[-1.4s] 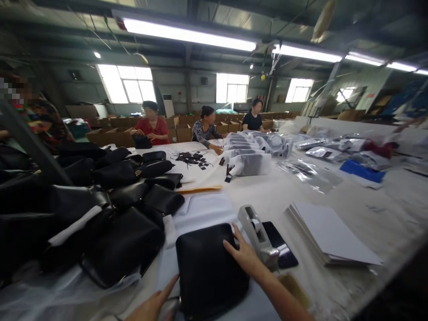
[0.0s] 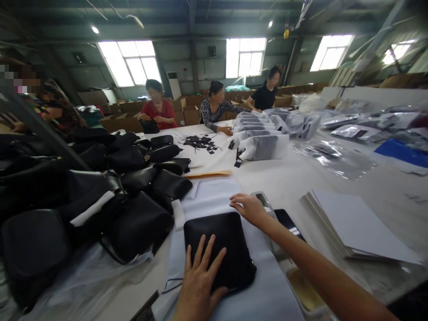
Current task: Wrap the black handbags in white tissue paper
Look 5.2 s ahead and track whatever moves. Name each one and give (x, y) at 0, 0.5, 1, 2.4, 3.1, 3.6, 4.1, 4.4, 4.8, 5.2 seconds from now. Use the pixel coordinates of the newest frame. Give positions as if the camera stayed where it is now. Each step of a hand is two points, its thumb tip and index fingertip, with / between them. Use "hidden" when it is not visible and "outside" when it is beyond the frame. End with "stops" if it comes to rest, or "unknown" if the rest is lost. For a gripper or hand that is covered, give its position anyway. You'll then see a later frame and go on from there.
black handbag with tag: (218, 252) (217, 249) (216, 257) (217, 260) (217, 271) (213, 268) (220, 273) (223, 264) (223, 256) (222, 257)
white tissue paper sheet: (224, 254) (213, 212) (215, 206) (215, 217) (220, 237) (212, 237) (219, 243) (223, 242) (225, 271) (225, 284)
left hand: (217, 281)/(226, 248) (211, 264)/(225, 251) (200, 223)/(203, 201) (179, 228)/(189, 223) (184, 271)/(201, 256) (152, 270)/(171, 253) (221, 290)/(224, 263) (220, 291)/(225, 265) (226, 283)/(229, 260) (227, 285)/(228, 261)
right hand: (232, 203)/(230, 204) (216, 192)/(215, 193) (222, 207)/(215, 207) (243, 255)/(250, 229) (238, 266)/(220, 251) (238, 271)/(219, 260) (252, 283)/(233, 275) (269, 302)/(259, 283) outside outside

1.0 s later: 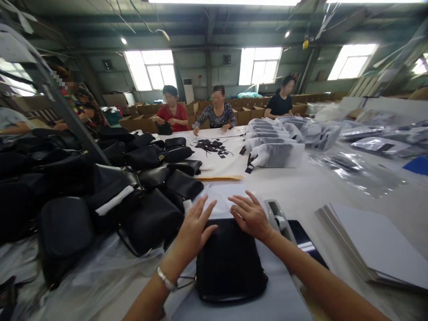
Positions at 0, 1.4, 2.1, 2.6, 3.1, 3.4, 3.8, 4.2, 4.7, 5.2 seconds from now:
black handbag with tag: (229, 260) (227, 264) (229, 275) (224, 271) (232, 278) (235, 269) (235, 261) (233, 262) stops
white tissue paper sheet: (226, 210) (236, 281) outside (243, 319) outside outside outside outside outside hidden
left hand: (213, 225)/(217, 203) (195, 227)/(204, 223) (196, 270)/(213, 258) (166, 265)/(184, 251) (232, 296)/(236, 268) (230, 297)/(236, 270) (236, 289)/(240, 266) (237, 292)/(240, 267) (244, 299)/(241, 264) (231, 285)/(233, 267)
right hand: (235, 211)/(228, 211) (254, 263)/(263, 237) (251, 273)/(233, 254) (250, 278)/(231, 264) (264, 293)/(245, 281) (283, 316)/(273, 294) outside outside outside (254, 261)/(252, 257)

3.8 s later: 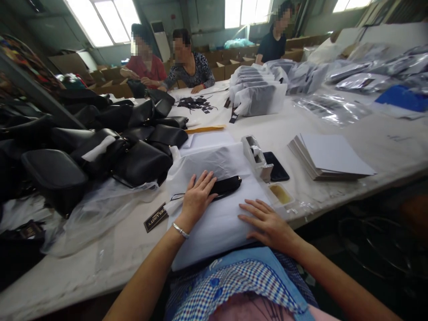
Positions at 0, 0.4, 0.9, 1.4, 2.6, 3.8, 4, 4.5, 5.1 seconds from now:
white tissue paper sheet: (217, 196) (217, 204) (215, 203) (211, 175) stops
strip of clear tape: hidden hidden hidden hidden hidden hidden hidden (267, 164) (279, 173)
left hand: (215, 193)/(218, 178) (216, 193)/(217, 179) (219, 193)/(217, 175) (209, 187)/(211, 178) (192, 165)/(197, 157) (209, 177)/(210, 164) stops
right hand: (248, 231)/(239, 216) (242, 223)/(240, 225) (242, 211)/(239, 213) (226, 169)/(226, 169) (218, 160)/(217, 156) (265, 156)/(265, 154) (264, 156)/(262, 161) (275, 167)/(272, 166) (285, 172)/(280, 172)

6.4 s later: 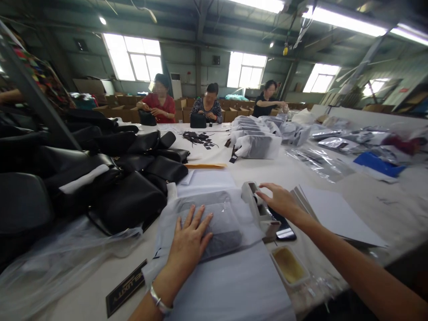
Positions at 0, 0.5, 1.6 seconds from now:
strip of clear tape: hidden (268, 210) (281, 228)
left hand: (206, 232)/(212, 215) (208, 232)/(212, 215) (206, 229)/(207, 208)
right hand: (258, 192)/(258, 189) (274, 213)/(271, 214) (297, 234)/(282, 229)

